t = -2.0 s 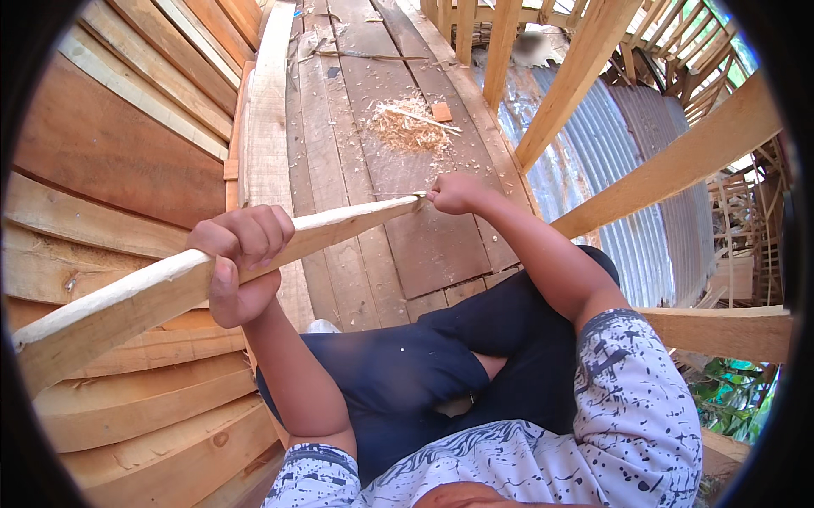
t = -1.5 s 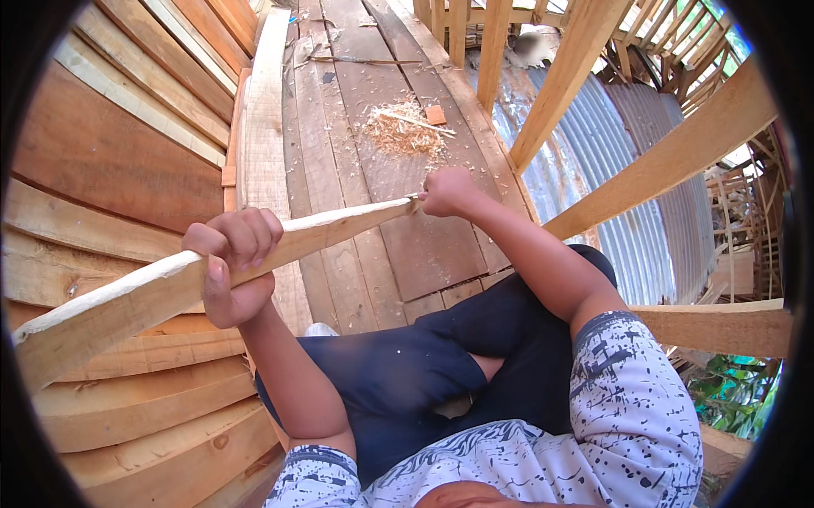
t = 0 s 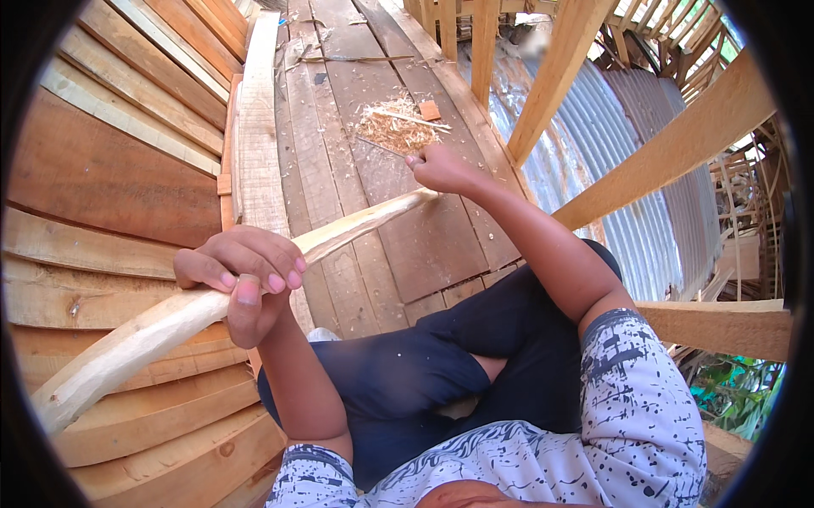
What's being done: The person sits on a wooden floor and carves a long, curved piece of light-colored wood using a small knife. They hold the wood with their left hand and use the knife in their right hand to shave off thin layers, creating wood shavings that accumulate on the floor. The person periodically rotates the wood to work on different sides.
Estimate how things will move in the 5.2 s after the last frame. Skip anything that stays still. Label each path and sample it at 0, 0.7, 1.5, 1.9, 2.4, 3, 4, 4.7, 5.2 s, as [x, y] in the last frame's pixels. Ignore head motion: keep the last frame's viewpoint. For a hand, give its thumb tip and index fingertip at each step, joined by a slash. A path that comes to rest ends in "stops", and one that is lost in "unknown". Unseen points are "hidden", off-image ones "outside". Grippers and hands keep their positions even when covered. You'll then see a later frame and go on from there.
long curved light wood piece: [193, 311] [175, 316] [204, 289] [199, 287] [209, 288] [206, 287] [201, 292] [205, 282] [201, 288]
small carving knife: [397, 152] [409, 142] [331, 186] [336, 188] [390, 167] [384, 168] [366, 180] [396, 162] [368, 180]
left hand: [255, 278]/[232, 275] [214, 284]/[207, 287] [261, 271]/[242, 266] [251, 266]/[233, 263] [268, 267]/[247, 263] [258, 268]/[239, 262] [257, 272]/[233, 270] [262, 265]/[238, 262] [254, 268]/[234, 267]
right hand: [409, 160]/[425, 173] [414, 147]/[429, 163] [363, 189]/[376, 200] [364, 192]/[376, 201] [404, 175]/[414, 185] [399, 178]/[408, 187] [381, 186]/[392, 190] [400, 178]/[409, 186] [380, 187]/[390, 192]

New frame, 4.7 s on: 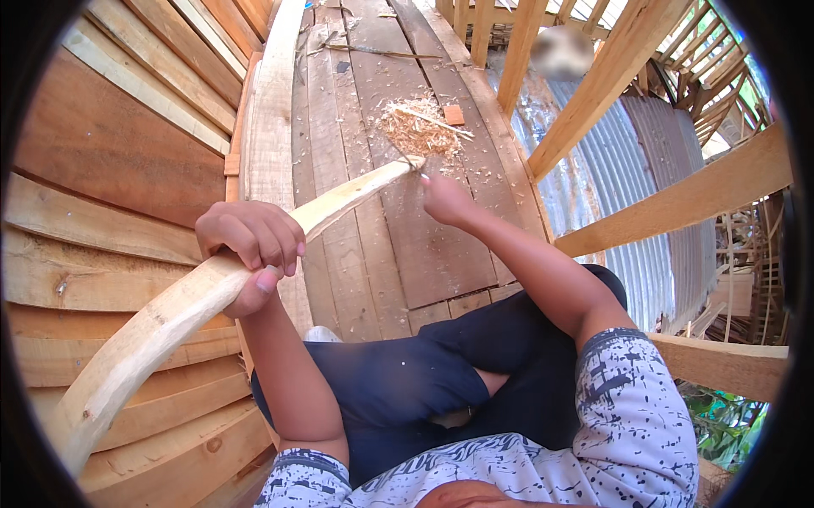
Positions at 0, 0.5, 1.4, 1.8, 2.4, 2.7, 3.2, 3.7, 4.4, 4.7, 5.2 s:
long curved light wood piece: [211, 284] [206, 290] [174, 310] [172, 306] [173, 315] [170, 314] [175, 309] [172, 309] [176, 296] stops
small carving knife: [412, 165] [381, 181] [350, 203] [365, 196] [330, 209] [338, 208] [375, 185] [365, 198] [385, 188] [381, 184] [375, 188]
left hand: [278, 271]/[249, 265] [267, 273]/[243, 269] [230, 291]/[208, 286] [227, 282]/[207, 277] [231, 302]/[208, 291] [227, 303]/[204, 292] [234, 302]/[209, 289] [229, 305]/[205, 292] [211, 256]/[205, 258] stops
right hand: [415, 183]/[422, 191] [393, 189]/[402, 195] [366, 205]/[384, 227] [384, 198]/[396, 216] [355, 209]/[375, 225] [361, 208]/[379, 224] [385, 194]/[396, 215] [376, 207]/[385, 209] [392, 195]/[408, 211] [390, 194]/[404, 212] [385, 197]/[399, 214]

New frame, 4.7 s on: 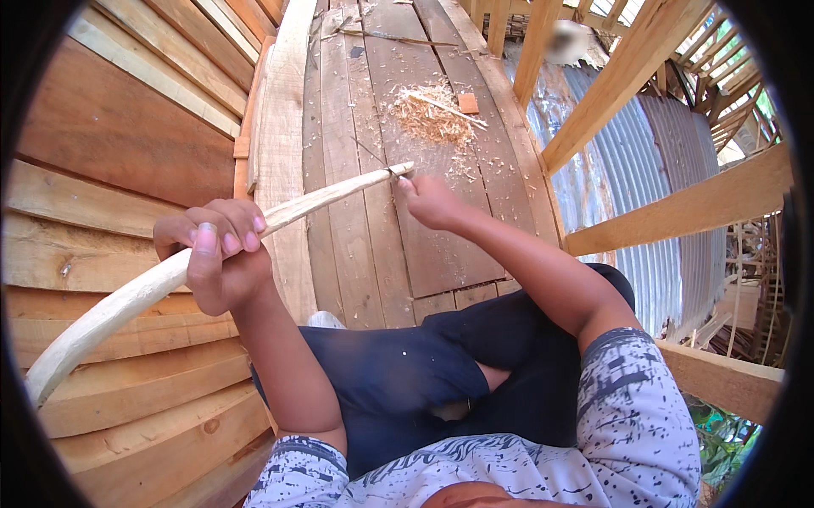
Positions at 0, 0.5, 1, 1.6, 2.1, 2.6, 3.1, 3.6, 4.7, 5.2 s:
long curved light wood piece: [168, 274] [169, 274] [164, 273] [172, 276] [170, 278] [158, 273] [173, 270] [170, 287] [165, 288] [171, 291]
small carving knife: [390, 170] [384, 175] [342, 179] [361, 182] [352, 178] [379, 172] [389, 165] [382, 168] [325, 193] [389, 179]
left hand: [204, 233]/[199, 238] [208, 235]/[200, 240] [198, 227]/[192, 232] [207, 233]/[199, 238] [205, 237]/[197, 242] [189, 212]/[186, 226] [211, 212]/[201, 221] [204, 235]/[194, 237] [208, 255]/[193, 257] [218, 260]/[203, 262]
right hand: [399, 181]/[413, 199] [394, 184]/[408, 201] [357, 187]/[373, 205] [375, 189]/[381, 204] [368, 191]/[381, 201] [386, 181]/[397, 196] [396, 176]/[401, 195] [395, 177]/[407, 199] [349, 203]/[368, 219] [397, 182]/[408, 198]

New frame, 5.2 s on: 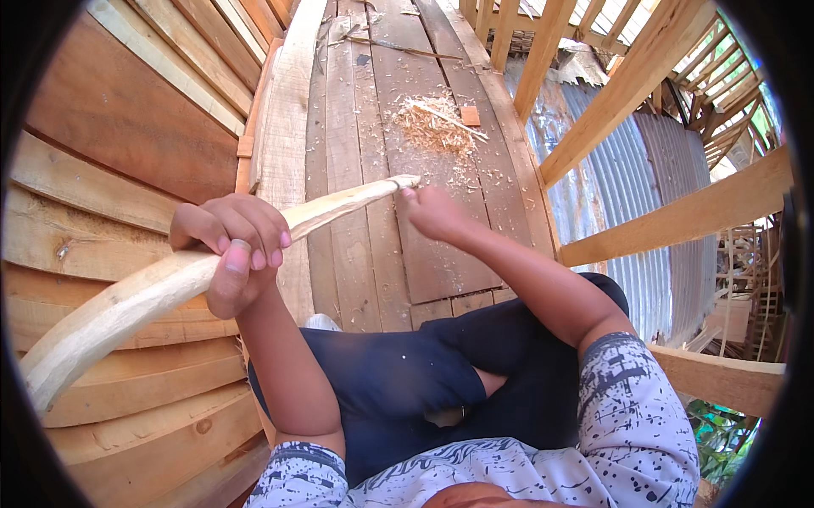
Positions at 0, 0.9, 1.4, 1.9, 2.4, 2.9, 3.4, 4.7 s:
long curved light wood piece: [183, 276] [182, 257] [184, 250] [176, 252] [175, 246] [181, 190] [165, 182] [196, 132]
small carving knife: [397, 184] [398, 181] [408, 170] [365, 180] [410, 177] [426, 169] stops
left hand: [236, 247]/[219, 247] [221, 215]/[213, 220] [223, 207]/[218, 213] [209, 213]/[205, 219] [215, 209]/[210, 213] [252, 166]/[239, 171] [242, 161]/[232, 170] [269, 116]/[235, 118]
right hand: [404, 187]/[414, 204] [403, 185]/[411, 202] [415, 186]/[420, 200] [385, 191]/[394, 204] [421, 186]/[434, 201] [427, 174]/[442, 185] [427, 171]/[439, 182] [427, 175]/[436, 189]

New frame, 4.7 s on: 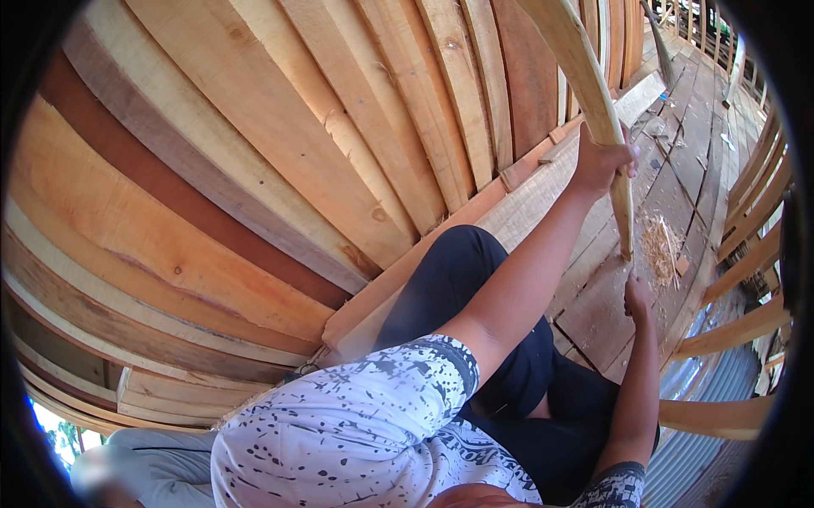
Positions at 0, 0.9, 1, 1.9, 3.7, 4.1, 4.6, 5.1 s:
long curved light wood piece: [598, 112] [613, 110] [612, 106] [602, 111] [607, 104] [621, 106] [574, 106] [555, 114]
small carving knife: [632, 264] [636, 219] [638, 213] [636, 215] [632, 209] [633, 203] [624, 250] [620, 251]
left hand: [636, 153]/[619, 131] [647, 146]/[635, 133] [646, 139]/[634, 128] [631, 148]/[613, 132] [647, 139]/[635, 131] [655, 144]/[645, 131] [615, 131]/[606, 127] [599, 133]/[589, 132]
right hand: [633, 270]/[627, 285] [636, 233]/[625, 252] [639, 226]/[631, 249] [636, 226]/[630, 251] [633, 226]/[618, 241] [634, 232]/[620, 244] [624, 260]/[614, 275] [618, 250]/[623, 247]

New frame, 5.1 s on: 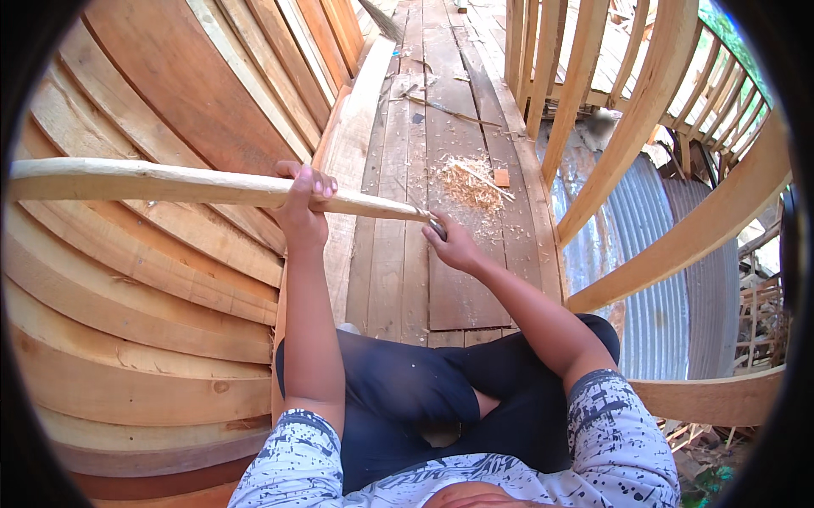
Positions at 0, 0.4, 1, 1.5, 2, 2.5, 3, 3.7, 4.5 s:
long curved light wood piece: [257, 190] [255, 197] [278, 172] [267, 163] [280, 195] [277, 202] [268, 197] stops
small carving knife: [432, 225] [437, 225] [438, 225] [436, 222] [482, 182] [445, 227] [411, 214] [441, 224] [444, 227]
left hand: [305, 169]/[298, 176] [306, 165]/[296, 172] [338, 172]/[295, 135] [325, 178]/[307, 157] [331, 182]/[333, 187] [318, 171]/[325, 191] [304, 171]/[311, 197] [302, 177]/[308, 200] [302, 179]/[308, 200]
right hand: [428, 226]/[434, 218] [426, 232]/[430, 224] [445, 246]/[460, 252] [437, 235]/[447, 245] [480, 194]/[488, 210] [454, 236]/[458, 253] [440, 228]/[444, 241] [443, 230]/[444, 239] [449, 231]/[452, 244]

